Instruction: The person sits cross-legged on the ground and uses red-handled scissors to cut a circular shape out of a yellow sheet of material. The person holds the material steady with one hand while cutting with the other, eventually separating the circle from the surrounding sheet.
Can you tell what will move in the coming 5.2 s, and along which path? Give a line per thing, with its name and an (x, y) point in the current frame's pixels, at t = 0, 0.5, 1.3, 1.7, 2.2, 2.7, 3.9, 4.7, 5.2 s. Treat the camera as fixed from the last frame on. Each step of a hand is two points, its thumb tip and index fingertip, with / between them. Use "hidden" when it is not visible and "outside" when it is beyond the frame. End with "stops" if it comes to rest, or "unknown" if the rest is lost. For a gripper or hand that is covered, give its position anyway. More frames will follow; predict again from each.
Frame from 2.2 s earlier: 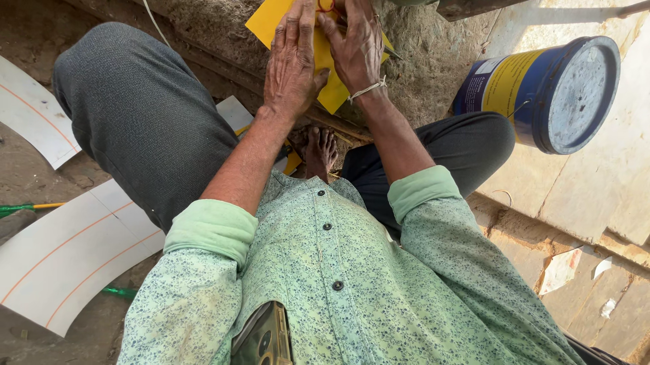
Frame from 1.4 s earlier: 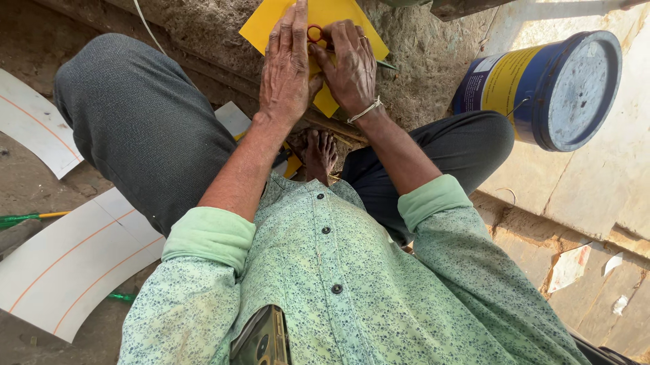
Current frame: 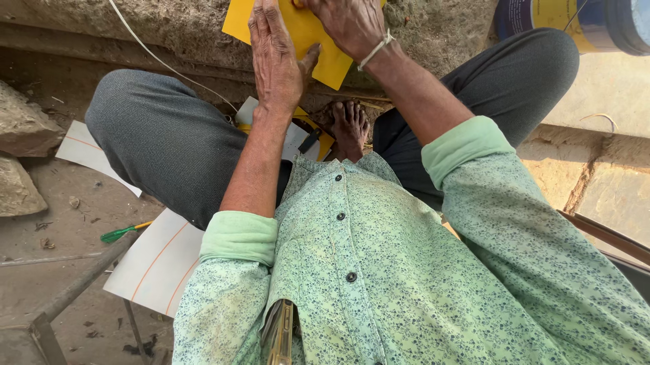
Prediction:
red-handled scissors: (301, 3) (306, 7) hidden hidden outside (331, 7) outside outside outside
left hand: (317, 46)/(270, 2) (314, 44)/(270, 1) (311, 46)/(260, 2) (303, 46)/outside (304, 48)/(266, 0) (303, 46)/(269, 4) stops
right hand: (310, 8)/outside (317, 1)/outside outside outside outside (325, 10)/outside outside (306, 11)/outside outside

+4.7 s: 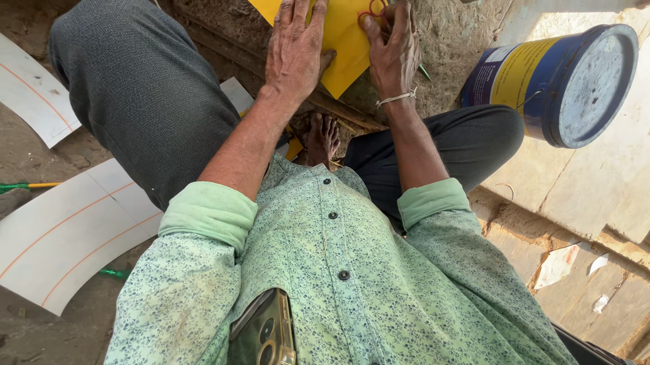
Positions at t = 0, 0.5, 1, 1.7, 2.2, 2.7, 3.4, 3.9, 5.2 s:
yellow sheet with circle marking: (329, 18) (329, 18) (329, 18) (329, 18) (329, 18) (329, 18) (329, 18) (321, 2) outside
red-handled scissors: (381, 20) outside outside hidden hidden outside (368, 2) (398, 26) (374, 35)
left hand: (329, 54)/outside (330, 51)/(328, 8) (319, 43)/(328, 17) (319, 47)/(329, 23) (322, 47)/(331, 24) (319, 45)/(330, 23) (314, 44)/(327, 23) (321, 76)/(330, 18) outside
right hand: (356, 24)/(379, 9) outside outside outside unknown

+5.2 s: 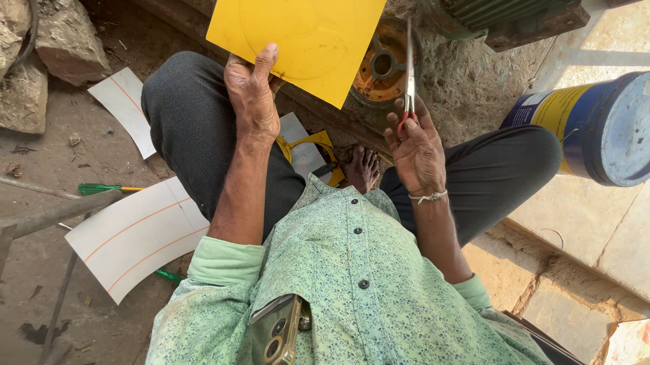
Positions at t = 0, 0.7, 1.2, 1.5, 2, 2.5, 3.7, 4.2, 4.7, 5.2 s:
yellow sheet with circle marking: (300, 22) (320, 23) (369, 57) (353, 69) (281, 28) (293, 36) (324, 46) (311, 47) (335, 51) (334, 57)
red-handled scissors: (409, 86) (393, 111) (439, 94) (426, 98) (377, 122) (354, 129) (366, 118) (360, 124) (367, 118) (378, 127)
left hand: (273, 53)/(269, 47) (285, 56)/(283, 46) (329, 91)/(324, 84) (347, 105)/(344, 94) (312, 78)/(304, 63) (318, 81)/(317, 73) (337, 94)/(336, 94) (332, 98)/(330, 90) (344, 99)/(338, 68) (347, 106)/(346, 97)
right hand: (406, 122)/(410, 99) (375, 137)/(381, 116) (411, 113)/(408, 95) (403, 111)/(401, 98) (362, 169)/(364, 130) (338, 182)/(338, 137) (344, 166)/(349, 128) (345, 167)/(387, 108) (347, 167)/(372, 108) (359, 170)/(387, 114)

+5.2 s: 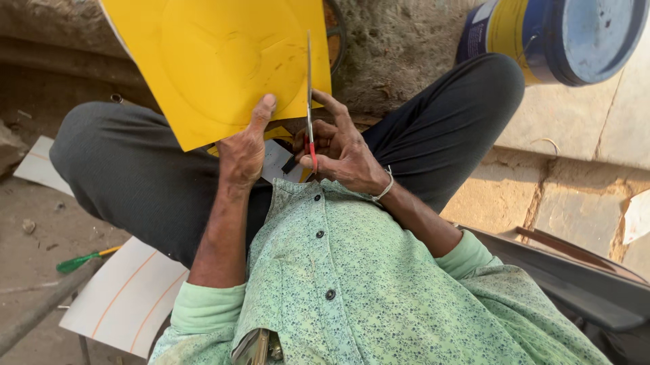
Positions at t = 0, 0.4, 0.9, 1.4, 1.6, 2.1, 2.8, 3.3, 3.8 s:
yellow sheet with circle marking: (232, 53) (239, 56) (248, 67) (253, 71) (253, 72) (257, 77) (267, 86) (270, 93) (275, 97)
red-handled scissors: (310, 112) (311, 109) (314, 106) (318, 106) (318, 106) (324, 106) (333, 107) (335, 107) (341, 108)
left hand: (269, 101)/(266, 89) (271, 102)/(271, 97) (277, 117)/(276, 114) (278, 120)/(278, 121) (278, 121)/(276, 119) (275, 126)/(274, 121) (280, 136)/(277, 127) (281, 142)/(277, 131) (282, 149)/(277, 136)
right hand: (304, 165)/(316, 93) (302, 162)/(316, 93) (306, 165)/(307, 109) (311, 166)/(309, 112) (312, 166)/(310, 113) (318, 168)/(315, 115) (331, 168)/(324, 115) (334, 169)/(326, 115) (343, 170)/(333, 116)

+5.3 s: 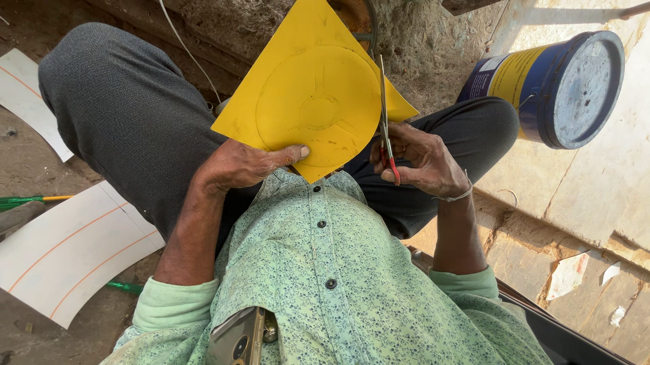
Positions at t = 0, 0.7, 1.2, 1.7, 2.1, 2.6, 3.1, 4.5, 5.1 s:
yellow sheet with circle marking: (318, 106) (321, 120) (321, 109) (299, 73) (298, 77) (302, 85) (303, 93) (305, 117) (299, 65)
red-handled scissors: (385, 124) (391, 128) (390, 118) (363, 111) (365, 115) (369, 118) (372, 121) (375, 131) (366, 109)
left hand: (304, 156)/(296, 134) (305, 164)/(297, 146) (299, 155)/(295, 129) (281, 105)/(253, 59) (279, 106)/(257, 65) (279, 111)/(262, 68) (280, 117)/(265, 70) (280, 135)/(269, 78) (287, 108)/(281, 85)
right hand: (387, 180)/(375, 130) (399, 182)/(385, 130) (388, 172)/(378, 122) (348, 170)/(351, 115) (354, 174)/(352, 119) (358, 175)/(357, 122) (365, 178)/(359, 125) (384, 182)/(373, 132) (347, 170)/(351, 117)

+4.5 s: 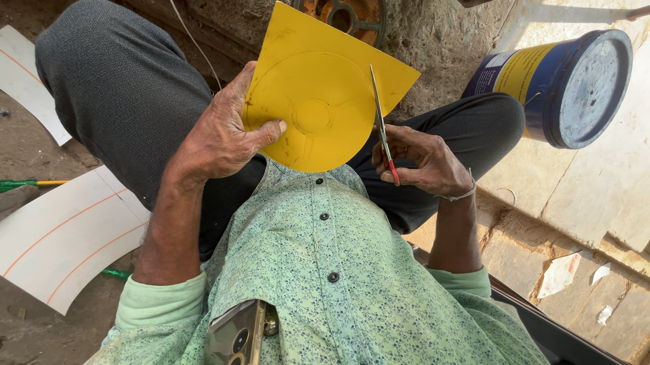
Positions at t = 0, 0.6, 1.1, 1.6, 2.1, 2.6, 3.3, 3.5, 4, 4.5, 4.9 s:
yellow sheet with circle marking: (312, 112) (309, 57) (306, 64) (305, 70) (306, 77) (309, 83) (310, 87) (312, 91) (315, 99) (314, 110) (316, 121)
red-handled scissors: (382, 128) (374, 105) (371, 108) (371, 109) (374, 111) (377, 114) (379, 116) (381, 116) (383, 120) (383, 123) (384, 130)
left hand: (286, 129)/(276, 70) (294, 101)/(289, 77) (289, 99)/(288, 89) (287, 103)/(285, 92) (287, 107)/(284, 94) (287, 111)/(287, 102) (287, 112)/(286, 98) (290, 114)/(289, 99) (289, 122)/(289, 104) (288, 128)/(290, 104) (288, 134)/(293, 113)
right hand: (389, 180)/(379, 128) (352, 167)/(357, 112) (354, 170)/(355, 114) (356, 171)/(359, 114) (364, 173)/(362, 118) (369, 174)/(365, 119) (374, 174)/(367, 121) (375, 175)/(369, 122) (383, 175)/(375, 127) (385, 180)/(375, 129) (389, 182)/(376, 134)

